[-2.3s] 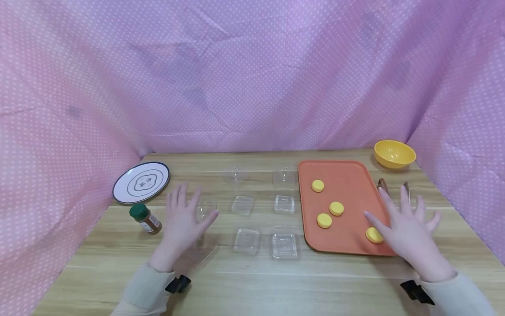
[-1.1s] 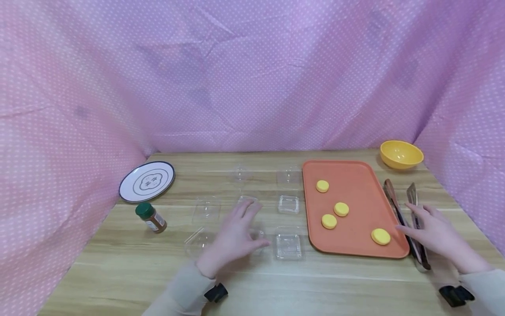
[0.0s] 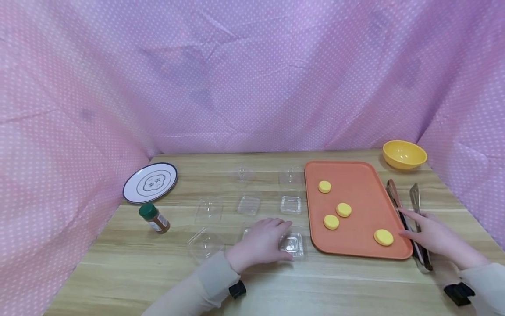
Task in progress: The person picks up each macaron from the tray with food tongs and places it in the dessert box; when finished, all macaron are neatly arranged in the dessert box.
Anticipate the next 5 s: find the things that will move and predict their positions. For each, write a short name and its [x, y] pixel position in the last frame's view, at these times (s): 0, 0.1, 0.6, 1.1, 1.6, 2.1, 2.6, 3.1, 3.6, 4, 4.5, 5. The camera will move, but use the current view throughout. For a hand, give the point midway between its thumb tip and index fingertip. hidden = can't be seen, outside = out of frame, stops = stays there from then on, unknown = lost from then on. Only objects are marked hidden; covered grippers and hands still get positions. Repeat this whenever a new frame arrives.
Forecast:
metal food tongs: [412, 219] [412, 219] [411, 218] [421, 214] [421, 214] [413, 210] [405, 210] [398, 214] [394, 217] [392, 219] stops
right hand: [402, 220] [402, 219] [404, 219] [415, 213] [422, 211] [407, 210] [403, 214] [397, 219] [391, 220] stops

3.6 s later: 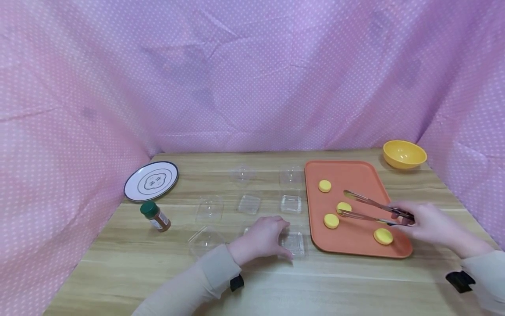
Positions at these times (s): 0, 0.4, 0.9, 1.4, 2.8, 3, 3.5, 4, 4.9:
metal food tongs: [394, 216] [391, 218] [390, 218] [390, 218] [389, 215] [385, 217] [375, 223] [363, 235] [350, 238]
yellow macaron: [343, 209] [343, 209] [343, 209] [343, 208] [338, 204] [333, 207] [319, 216] [309, 231] [300, 238]
right hand: [391, 220] [388, 222] [387, 222] [388, 222] [388, 220] [383, 222] [369, 231] [359, 240] [344, 243]

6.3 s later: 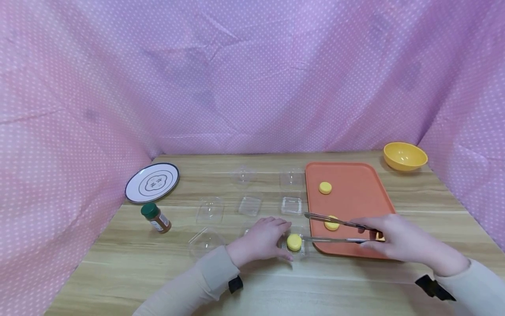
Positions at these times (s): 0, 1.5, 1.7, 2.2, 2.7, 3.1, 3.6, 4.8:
metal food tongs: [360, 233] [366, 234] [366, 234] [366, 234] [367, 231] [369, 224] [373, 225] [375, 230]
left hand: [291, 243] [287, 200] stops
right hand: [355, 239] [364, 239] [364, 239] [362, 240] [364, 236] [368, 229] [373, 228] [372, 234]

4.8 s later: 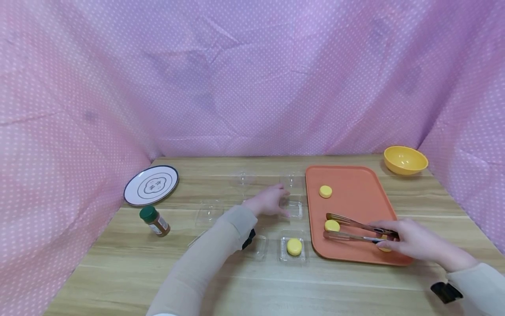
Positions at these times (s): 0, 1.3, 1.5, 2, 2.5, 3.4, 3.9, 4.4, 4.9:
metal food tongs: [376, 234] [373, 226] [371, 222] [355, 212] [344, 205] [332, 207] [328, 208] [328, 208] [335, 208]
yellow macaron: [332, 226] [329, 217] [327, 213] [313, 203] [304, 195] [296, 201] [293, 204] [292, 205] [296, 205]
right hand: [373, 238] [371, 229] [367, 225] [351, 216] [339, 210] [328, 211] [326, 213] [327, 212] [331, 211]

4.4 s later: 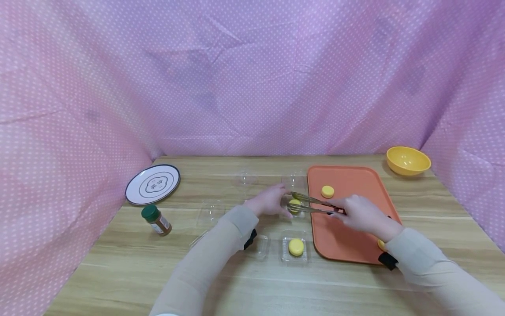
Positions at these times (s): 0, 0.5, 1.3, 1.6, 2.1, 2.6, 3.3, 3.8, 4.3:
metal food tongs: [331, 209] [337, 208] [346, 210] [346, 210] [348, 211] [348, 211] [349, 212] [350, 212] [354, 211]
left hand: [291, 207] [292, 206] [293, 203] [285, 198] [265, 200] [249, 206] stops
right hand: [329, 213] [334, 212] [341, 212] [342, 213] [343, 215] [344, 216] [346, 216] stops

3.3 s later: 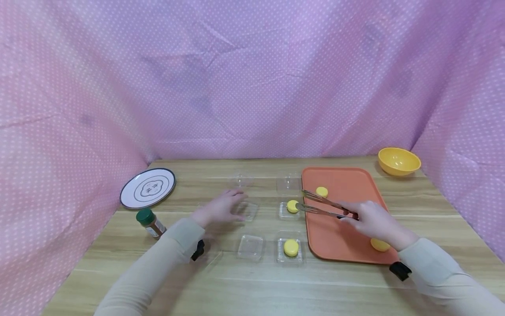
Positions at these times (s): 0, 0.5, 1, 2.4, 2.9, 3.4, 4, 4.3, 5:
metal food tongs: [342, 212] [342, 212] [347, 211] [355, 200] stops
right hand: [339, 216] [340, 216] [342, 215] [352, 202] stops

